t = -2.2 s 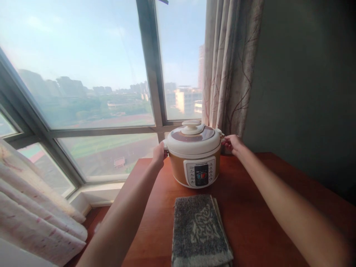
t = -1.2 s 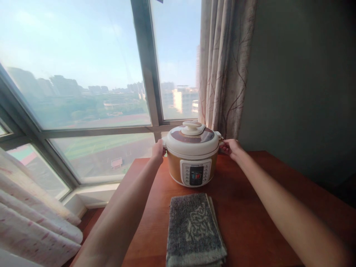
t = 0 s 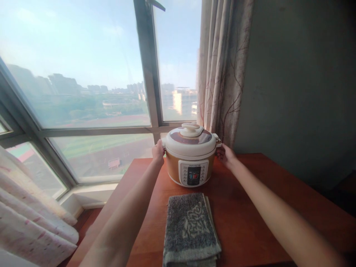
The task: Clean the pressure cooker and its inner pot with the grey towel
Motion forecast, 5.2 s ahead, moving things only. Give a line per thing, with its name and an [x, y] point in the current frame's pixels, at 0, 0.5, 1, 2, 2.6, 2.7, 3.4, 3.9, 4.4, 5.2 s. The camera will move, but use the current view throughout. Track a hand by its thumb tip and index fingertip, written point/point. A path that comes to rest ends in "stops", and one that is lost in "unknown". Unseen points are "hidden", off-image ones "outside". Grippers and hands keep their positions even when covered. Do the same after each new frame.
grey patterned towel: [191, 228] [191, 228] [191, 228] [191, 228] [191, 228] [191, 228] [191, 228] [191, 228] [189, 232] [187, 174]
left hand: [162, 140]/[162, 147] [162, 141]/[161, 148] [162, 141]/[160, 148] [157, 144]/[157, 150] [163, 176]/[165, 186] [166, 177]/[167, 186] [167, 178]/[168, 188] [168, 180]/[168, 189] [179, 202]/[181, 198] [192, 156]/[193, 152]
right hand: [220, 144]/[219, 148] [221, 143]/[221, 145] [219, 143]/[220, 147] [218, 147]/[219, 151] [192, 125]/[193, 123] [185, 124]/[187, 122] [180, 131]/[186, 127] [185, 130]/[191, 123] [180, 254]/[176, 217] [209, 170]/[208, 152]

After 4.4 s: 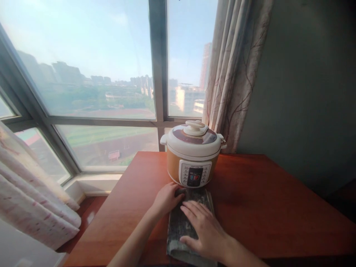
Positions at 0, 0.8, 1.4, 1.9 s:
grey patterned towel: [191, 223] [196, 168] [193, 126] [194, 130]
left hand: [182, 195]/[184, 191] [202, 150]/[202, 147] [187, 116]/[181, 109] [174, 125]/[174, 124]
right hand: [183, 242]/[180, 208] [217, 165]/[218, 147] [201, 113]/[200, 110] [181, 125]/[189, 117]

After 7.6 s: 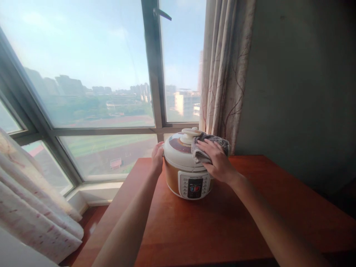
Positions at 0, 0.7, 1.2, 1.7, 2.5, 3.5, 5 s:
grey patterned towel: [209, 149] [209, 142] [210, 141] [211, 140] [193, 170] [208, 133] [176, 143]
right hand: [203, 161]/[194, 145] [202, 146]/[197, 137] [203, 146]/[201, 133] [204, 139]/[201, 134] [177, 192]/[173, 171] [199, 129]/[200, 131] [160, 155]/[161, 147]

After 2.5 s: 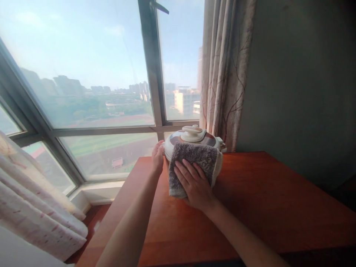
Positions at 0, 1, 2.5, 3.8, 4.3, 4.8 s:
grey patterned towel: [195, 168] [209, 131] [176, 141] [202, 128] [210, 129] [195, 127]
right hand: [179, 190]/[174, 169] [200, 127]/[200, 129] [161, 153]/[162, 146] [196, 124]/[197, 126] [202, 123]/[199, 125] [186, 121]/[189, 127]

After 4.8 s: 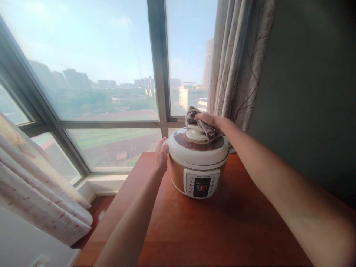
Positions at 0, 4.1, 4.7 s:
grey patterned towel: [201, 124] [166, 126] [180, 130]
left hand: [167, 143]/[167, 139] [173, 140]/[174, 129] [181, 137]/[184, 133]
right hand: [192, 117]/[195, 124] [201, 119]/[198, 116] [197, 120]/[194, 119]

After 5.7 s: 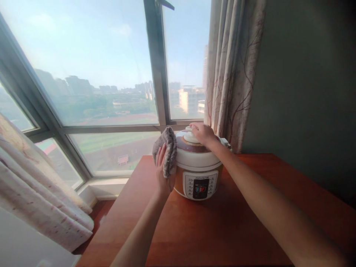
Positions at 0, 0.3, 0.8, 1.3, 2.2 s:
right hand: [193, 126]/[189, 125] [196, 124]/[189, 124] [201, 121]/[191, 123] [198, 114]/[191, 125] [190, 128]/[193, 134]

